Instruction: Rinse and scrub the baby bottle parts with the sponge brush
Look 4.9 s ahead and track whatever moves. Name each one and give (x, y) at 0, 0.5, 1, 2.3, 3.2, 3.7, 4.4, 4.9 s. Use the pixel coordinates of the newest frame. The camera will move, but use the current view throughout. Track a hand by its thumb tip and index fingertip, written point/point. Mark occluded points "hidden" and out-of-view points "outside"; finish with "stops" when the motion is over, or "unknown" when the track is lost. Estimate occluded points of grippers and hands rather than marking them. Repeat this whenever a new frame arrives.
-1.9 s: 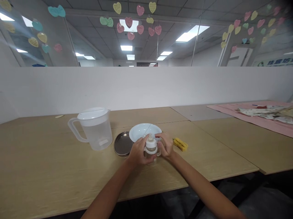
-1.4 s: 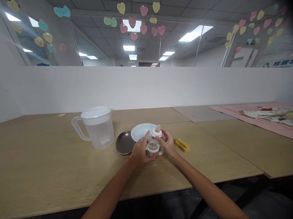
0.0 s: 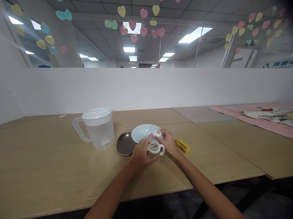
clear plastic pitcher with white lid: (100, 129) (100, 129) (100, 129) (100, 129) (98, 126) (106, 122) (123, 123) (125, 122)
white bottle collar ring: (157, 134) (161, 133) (161, 134) (161, 135) (160, 136) (148, 137) stops
bottle nipple with weighted straw: (158, 131) (163, 129) (161, 133) (162, 134) (144, 139) stops
left hand: (160, 156)/(153, 135) (160, 156)/(153, 135) (160, 156)/(154, 135) (161, 158)/(152, 135) (113, 132)/(88, 135) (117, 132)/(94, 130) (125, 135)/(111, 124) (126, 135)/(113, 123)
right hand: (156, 136)/(159, 131) (158, 134)/(161, 130) (157, 136)/(163, 134) (158, 136)/(162, 126) (160, 136)/(161, 132) (161, 135)/(158, 133) (161, 142)/(163, 149) (160, 140)/(163, 149)

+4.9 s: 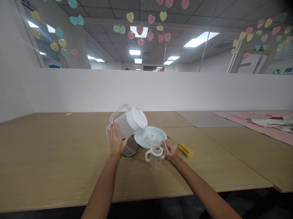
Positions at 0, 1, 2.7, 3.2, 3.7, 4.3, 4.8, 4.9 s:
clear plastic pitcher with white lid: (129, 123) hidden hidden hidden (107, 125) stops
yellow sponge brush with green handle: (180, 147) (180, 147) (180, 147) (184, 149) (185, 149) (179, 132) (166, 135) (166, 136)
right hand: (163, 143)/(165, 151) (162, 142)/(165, 151) (163, 143)/(165, 151) (175, 135)/(171, 141) (174, 142)/(172, 142) (180, 132)/(186, 126) (169, 134)/(173, 127) (169, 135)/(172, 128)

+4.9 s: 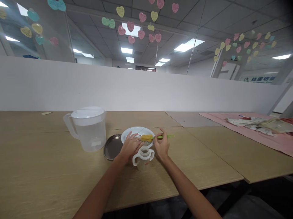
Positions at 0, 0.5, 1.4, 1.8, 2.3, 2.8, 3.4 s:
clear plastic pitcher with white lid: (91, 130) (91, 130) (91, 130) (91, 130) (101, 124) (110, 120) (127, 130)
yellow sponge brush with green handle: (154, 137) (154, 138) (155, 137) (154, 138) (165, 133) stops
right hand: (157, 136)/(160, 129) (158, 137)/(161, 130) (160, 136)/(162, 131) (159, 137)/(161, 132) (170, 134)/(174, 133) (169, 135)/(172, 135) (169, 135)/(172, 134)

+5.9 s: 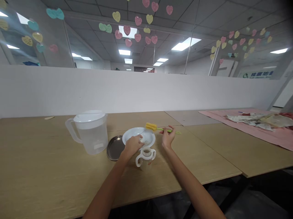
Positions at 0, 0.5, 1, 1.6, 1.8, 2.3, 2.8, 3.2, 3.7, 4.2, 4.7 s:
bottle nipple with weighted straw: (135, 140) (134, 139) (131, 132) (134, 131) (134, 134) (134, 135) (134, 135) (133, 135) (130, 131) (127, 129) (126, 128)
yellow sponge brush with green handle: (159, 128) (153, 128) (150, 130) (153, 130) (152, 131) (152, 132) (151, 133) (150, 132) (151, 129) (145, 130) (142, 137)
left hand: (142, 144)/(143, 139) (135, 135)/(137, 134) (133, 135)/(132, 131) (134, 132)/(136, 135) (137, 135)/(138, 135) (138, 137)/(136, 136) (133, 133)/(135, 141) (132, 134)/(135, 139) (132, 133)/(132, 132) (130, 130)/(130, 131) (128, 130)/(128, 130)
right hand: (165, 128)/(169, 126) (159, 127)/(161, 126) (156, 128)/(158, 127) (155, 124)/(156, 124) (157, 125)/(158, 126) (157, 128)/(158, 128) (156, 128)/(157, 128) (155, 128)/(157, 128) (158, 128)/(160, 127) (150, 128)/(152, 127) (147, 133)/(146, 132)

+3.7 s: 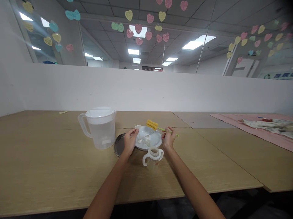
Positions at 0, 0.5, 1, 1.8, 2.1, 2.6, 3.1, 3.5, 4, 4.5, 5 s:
bottle nipple with weighted straw: (138, 128) (135, 126) (134, 125) (131, 125) (130, 125) (130, 125) (130, 126) (130, 126) (131, 126) (123, 125) (126, 135)
yellow sponge brush with green handle: (159, 128) (152, 129) (150, 135) (150, 129) (148, 132) (150, 134) (148, 133) (151, 135) (149, 135) (156, 131) (155, 131)
left hand: (140, 131)/(139, 130) (138, 128)/(138, 128) (136, 128)/(136, 128) (133, 127)/(134, 126) (133, 127)/(133, 126) (132, 126)/(133, 126) (132, 127)/(133, 126) (132, 127)/(133, 126) (133, 127)/(133, 130) (121, 126)/(122, 126) (123, 140)/(125, 136)
right hand: (166, 128)/(168, 127) (159, 128)/(160, 126) (155, 132)/(154, 130) (156, 128)/(156, 127) (153, 129)/(154, 129) (155, 130)/(153, 130) (153, 129)/(153, 128) (156, 131)/(154, 129) (153, 131)/(152, 129) (161, 129)/(160, 128) (161, 129)/(159, 128)

